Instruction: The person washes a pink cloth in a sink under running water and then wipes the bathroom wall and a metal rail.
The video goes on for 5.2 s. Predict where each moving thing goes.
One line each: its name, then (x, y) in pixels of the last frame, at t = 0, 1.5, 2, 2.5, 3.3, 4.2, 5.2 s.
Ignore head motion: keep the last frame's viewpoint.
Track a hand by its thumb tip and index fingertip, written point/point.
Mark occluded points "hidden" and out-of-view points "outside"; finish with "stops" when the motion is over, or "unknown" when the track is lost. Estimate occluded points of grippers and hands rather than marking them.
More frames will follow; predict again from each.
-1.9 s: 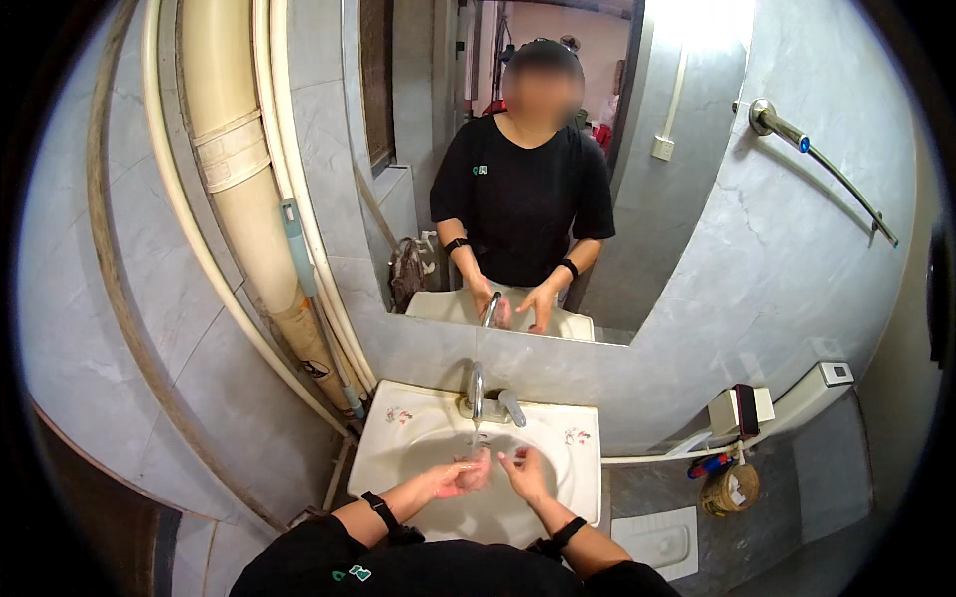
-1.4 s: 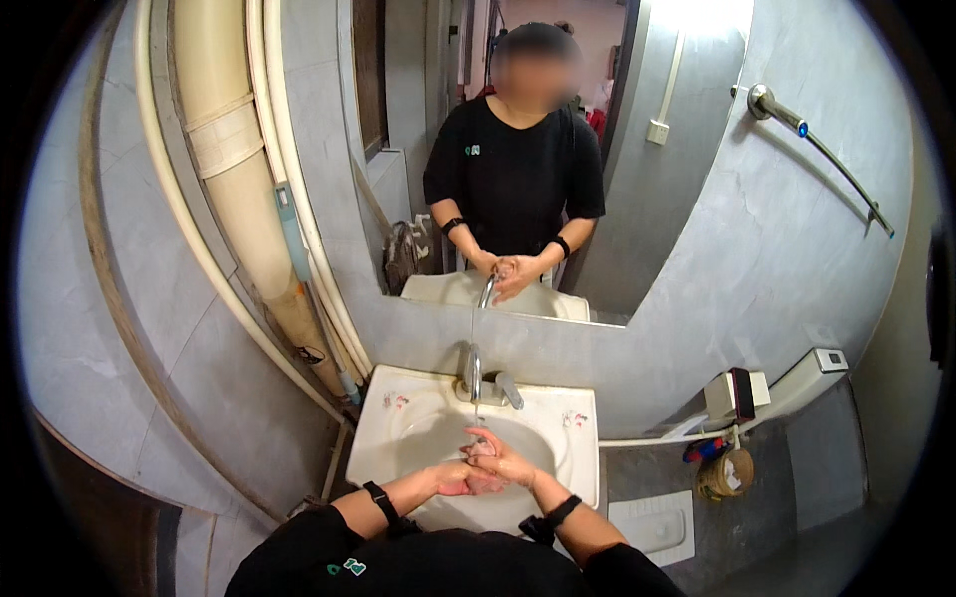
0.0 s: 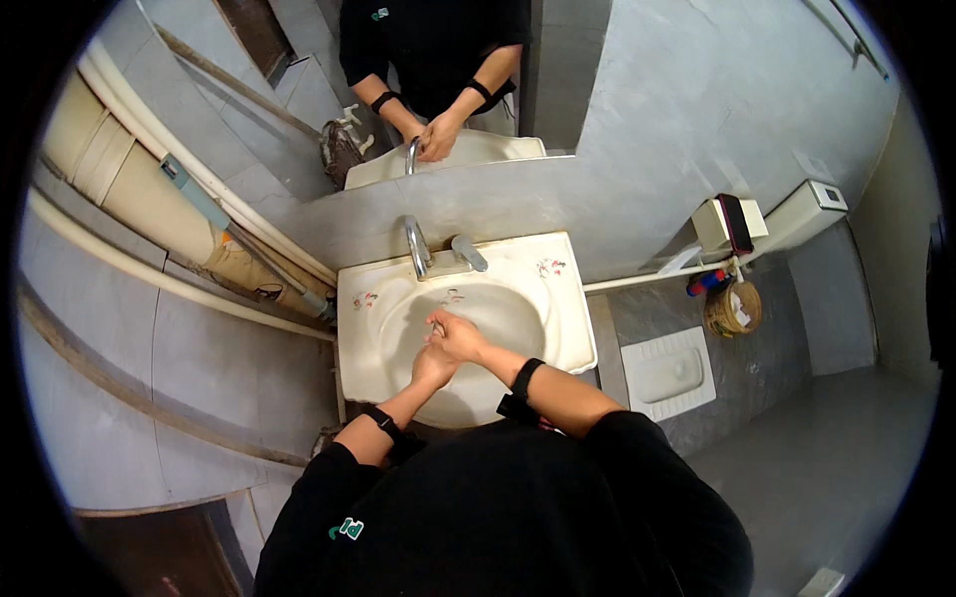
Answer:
pink cloth: (438, 334) hidden hidden (218, 440) (484, 331) (502, 335) (511, 339)

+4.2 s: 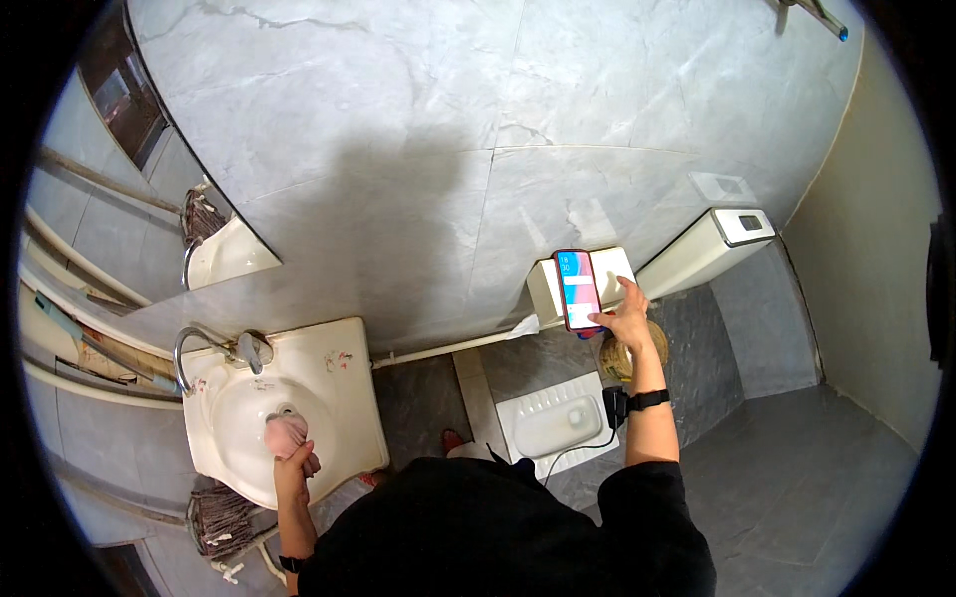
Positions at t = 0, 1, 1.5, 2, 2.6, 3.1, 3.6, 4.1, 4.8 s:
pink cloth: (287, 434) (291, 441) (292, 450) (292, 449) (297, 444) (293, 449) (294, 445) (340, 407) (387, 402)
left hand: (309, 442)/(305, 455) (313, 448)/(308, 467) (315, 455)/(311, 467) (295, 454)/(300, 447) (280, 449)/(293, 432) (280, 455)/(291, 439) (280, 450)/(289, 434) (327, 414)/(330, 386) (375, 400)/(385, 369)
right hand: (594, 316)/(624, 278) (589, 309)/(622, 272) (588, 310)/(621, 273) (591, 303)/(607, 285) (581, 292)/(609, 269) (580, 293)/(609, 269) (575, 293)/(609, 268) (446, 382)/(444, 352) (407, 406)/(407, 371)

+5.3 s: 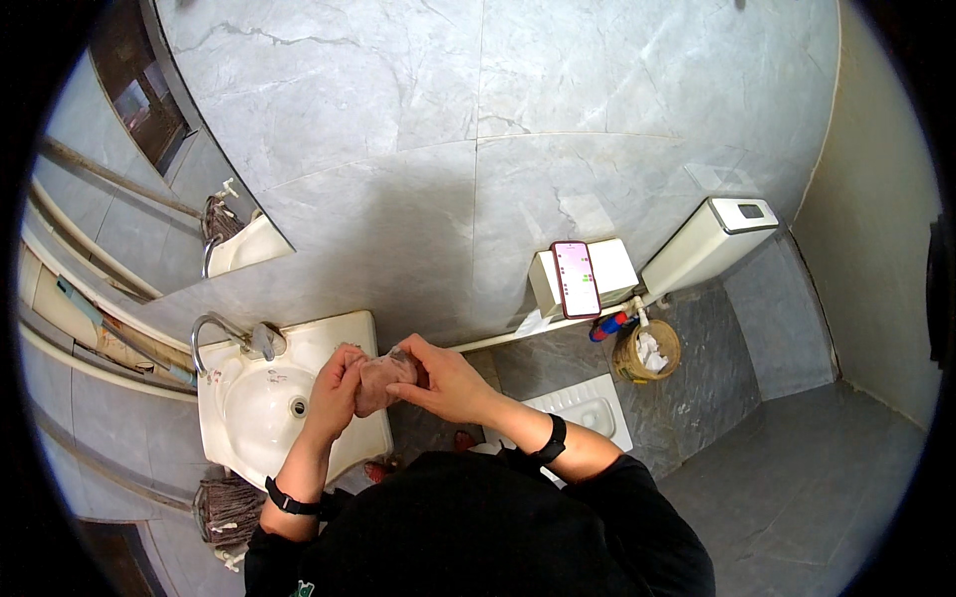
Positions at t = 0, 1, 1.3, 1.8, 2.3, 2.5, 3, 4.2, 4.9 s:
pink cloth: (379, 381) (381, 382) (382, 381) (381, 379) (380, 384) (379, 386) (381, 385) (378, 384) (403, 367)
right hand: (394, 390)/(405, 358) (397, 398)/(402, 361) (397, 391)/(402, 359) (403, 378)/(408, 353) (401, 383)/(407, 358) (400, 386)/(407, 360) (401, 386)/(404, 360) (398, 384)/(402, 359) (421, 367)/(407, 337)

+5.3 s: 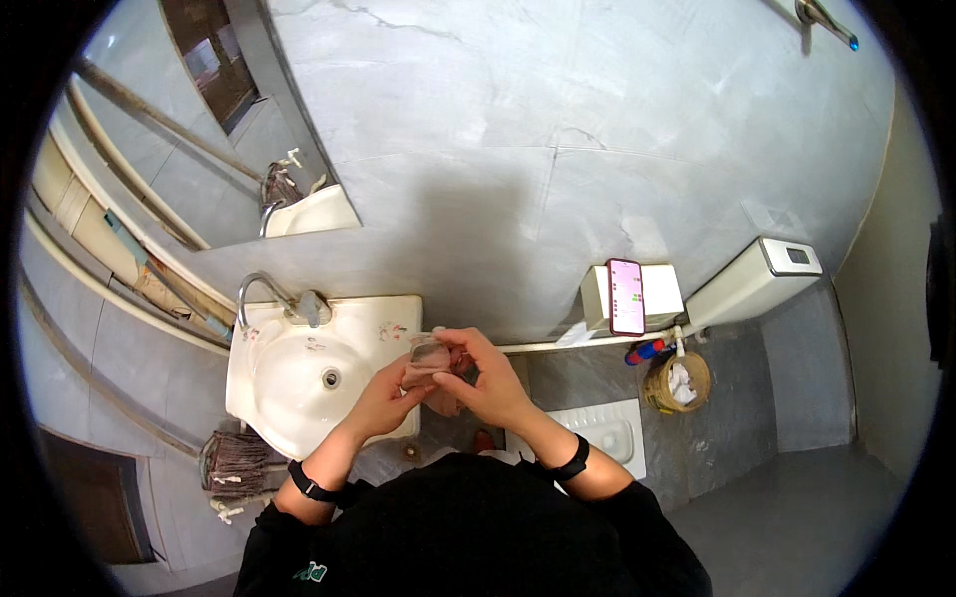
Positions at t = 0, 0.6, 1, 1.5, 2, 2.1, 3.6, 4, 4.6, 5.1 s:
pink cloth: (436, 373) (387, 412) (399, 430) (374, 396) (290, 297) (276, 257) (381, 76) (407, 29) (465, 77) (365, 59)
left hand: (434, 391)/(438, 360) (370, 413)/(353, 391) (411, 453)/(418, 436) (296, 377)/(346, 360) (213, 269)/(224, 221) (216, 265)/(191, 209) (385, 55)/(357, 26) outside (471, 76)/(481, 44) (385, 50)/(374, 9)
right hand: (444, 376)/(441, 340) (412, 425)/(414, 412) (377, 469)/(371, 453) (465, 403)/(463, 387) (550, 383)/(550, 372) (584, 374)/(584, 364) (667, 392)/(668, 386) (669, 409)/(670, 405) (652, 407)/(655, 402) (657, 412)/(659, 408)

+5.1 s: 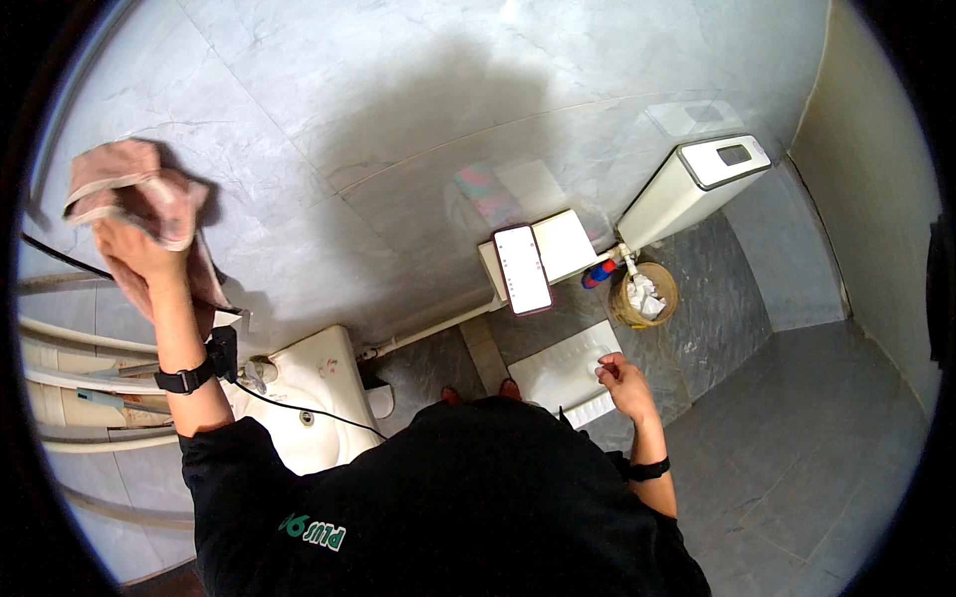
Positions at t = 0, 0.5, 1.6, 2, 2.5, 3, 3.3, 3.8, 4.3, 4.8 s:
pink cloth: (143, 212) (114, 250) (192, 104) (235, 106) (236, 112) (239, 105) (265, 134) (124, 191) outside (597, 17)
left hand: (157, 184)/(121, 168) (110, 198)/(79, 223) (248, 61)/(174, 33) (281, 67)/(212, 22) (278, 70)/(215, 24) (280, 80)/(225, 41) (289, 144)/(275, 105) (166, 156)/(108, 148) outside (608, 9)/outside
right hand: (600, 372)/(604, 364) (594, 369)/(598, 361) (591, 378)/(595, 372) (548, 297)/(552, 292) (538, 295)/(545, 289) (538, 296)/(546, 288) (541, 295)/(547, 288) (540, 294)/(548, 287) (535, 298)/(545, 294) (606, 340)/(605, 339)

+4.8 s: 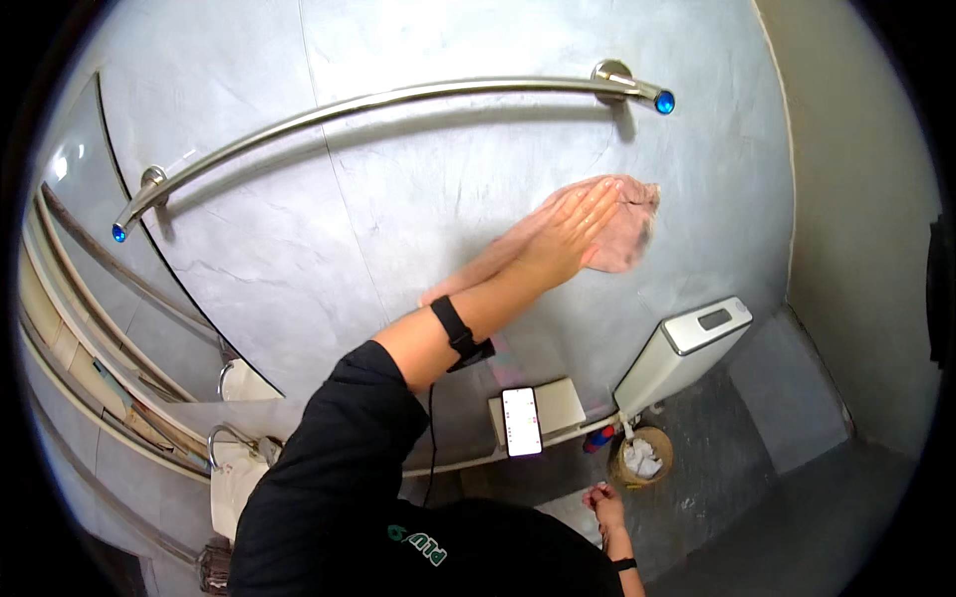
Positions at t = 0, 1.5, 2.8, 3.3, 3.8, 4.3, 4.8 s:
pink cloth: (587, 227) (423, 263) (250, 324) (276, 337) (308, 413) (189, 466) (231, 475)
left hand: (596, 219)/(616, 191) (444, 275)/(433, 238) (277, 301)/(234, 281) (293, 321)/(266, 308) (298, 420)/(285, 409) (182, 473)/(167, 454) (220, 439)/(219, 417)
right hand: (596, 486)/(595, 485) (530, 448)/(541, 441) (545, 443)/(552, 434) (545, 441)/(554, 433) (551, 432)/(557, 427) (593, 454)/(591, 458) (554, 436)/(556, 434)

